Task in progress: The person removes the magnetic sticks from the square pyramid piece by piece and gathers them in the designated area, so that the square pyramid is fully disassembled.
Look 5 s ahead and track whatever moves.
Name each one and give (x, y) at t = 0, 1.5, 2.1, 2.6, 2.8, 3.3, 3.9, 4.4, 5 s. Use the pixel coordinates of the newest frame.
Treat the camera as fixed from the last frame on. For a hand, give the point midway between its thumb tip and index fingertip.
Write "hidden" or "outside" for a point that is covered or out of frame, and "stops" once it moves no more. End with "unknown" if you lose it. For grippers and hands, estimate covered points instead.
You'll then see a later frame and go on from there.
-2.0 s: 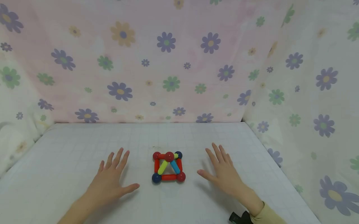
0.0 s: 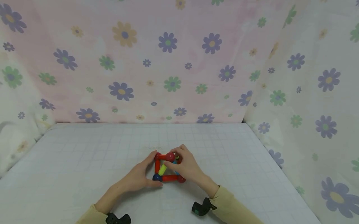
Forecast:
red magnetic ball: (171, 157) (173, 158) (176, 155) (176, 156) (178, 156) (189, 158) (192, 160) (195, 160) (197, 160)
blue magnetic stick: (176, 167) (176, 167) (178, 170) (179, 171) (180, 171) (183, 171) (185, 171) (187, 170) (188, 170)
right hand: (169, 160) (170, 160) (174, 158) (174, 159) (176, 160) (187, 159) (193, 162) (196, 161) (198, 161)

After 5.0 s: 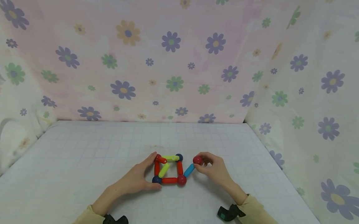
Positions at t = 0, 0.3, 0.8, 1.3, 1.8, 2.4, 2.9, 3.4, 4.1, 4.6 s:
red magnetic ball: (198, 161) (198, 160) (198, 159) (199, 156) (197, 150) (195, 139) (193, 135) stops
right hand: (199, 162) (200, 162) (199, 160) (201, 157) (200, 151) (198, 139) (198, 134) stops

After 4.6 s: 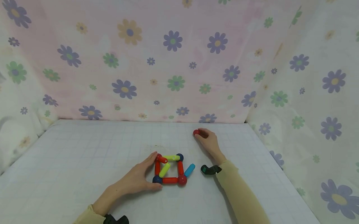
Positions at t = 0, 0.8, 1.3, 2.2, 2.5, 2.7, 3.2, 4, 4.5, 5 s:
right hand: (200, 132) (205, 130) (203, 141) (198, 159) (193, 165) (190, 169) (190, 172) (190, 178) stops

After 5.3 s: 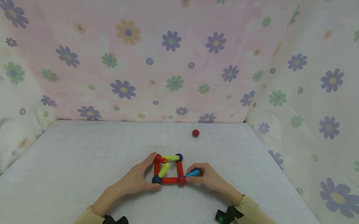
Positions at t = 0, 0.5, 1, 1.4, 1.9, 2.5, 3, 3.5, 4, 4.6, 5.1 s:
blue magnetic stick: (193, 173) (194, 172) (194, 169) (197, 158) (197, 151) (200, 137) (203, 137) (201, 140) (201, 144) stops
right hand: (190, 178) (190, 176) (191, 172) (194, 159) (196, 150) (202, 137) (207, 137) (207, 140) (207, 142) stops

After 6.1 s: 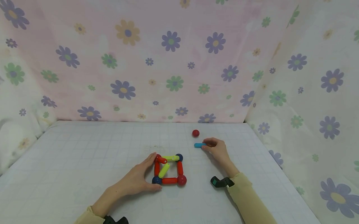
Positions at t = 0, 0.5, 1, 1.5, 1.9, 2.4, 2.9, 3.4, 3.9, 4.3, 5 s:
yellow-green magnetic stick: (176, 158) (176, 158) (176, 158) (176, 158) (175, 158) (176, 158) (183, 157) (189, 157) stops
right hand: (206, 144) (205, 136) (185, 151) (179, 159) (178, 160) (178, 161) (183, 159) (187, 158) stops

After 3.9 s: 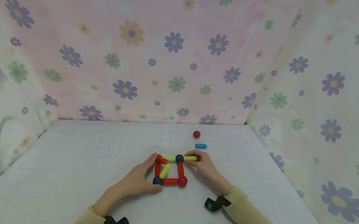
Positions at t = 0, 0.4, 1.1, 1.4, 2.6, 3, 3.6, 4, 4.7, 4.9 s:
yellow-green magnetic stick: (191, 158) (191, 159) (190, 160) (191, 160) (204, 145) (204, 146) (205, 147) (202, 148) stops
right hand: (188, 159) (187, 160) (187, 160) (187, 160) (204, 144) (206, 146) (207, 146) stops

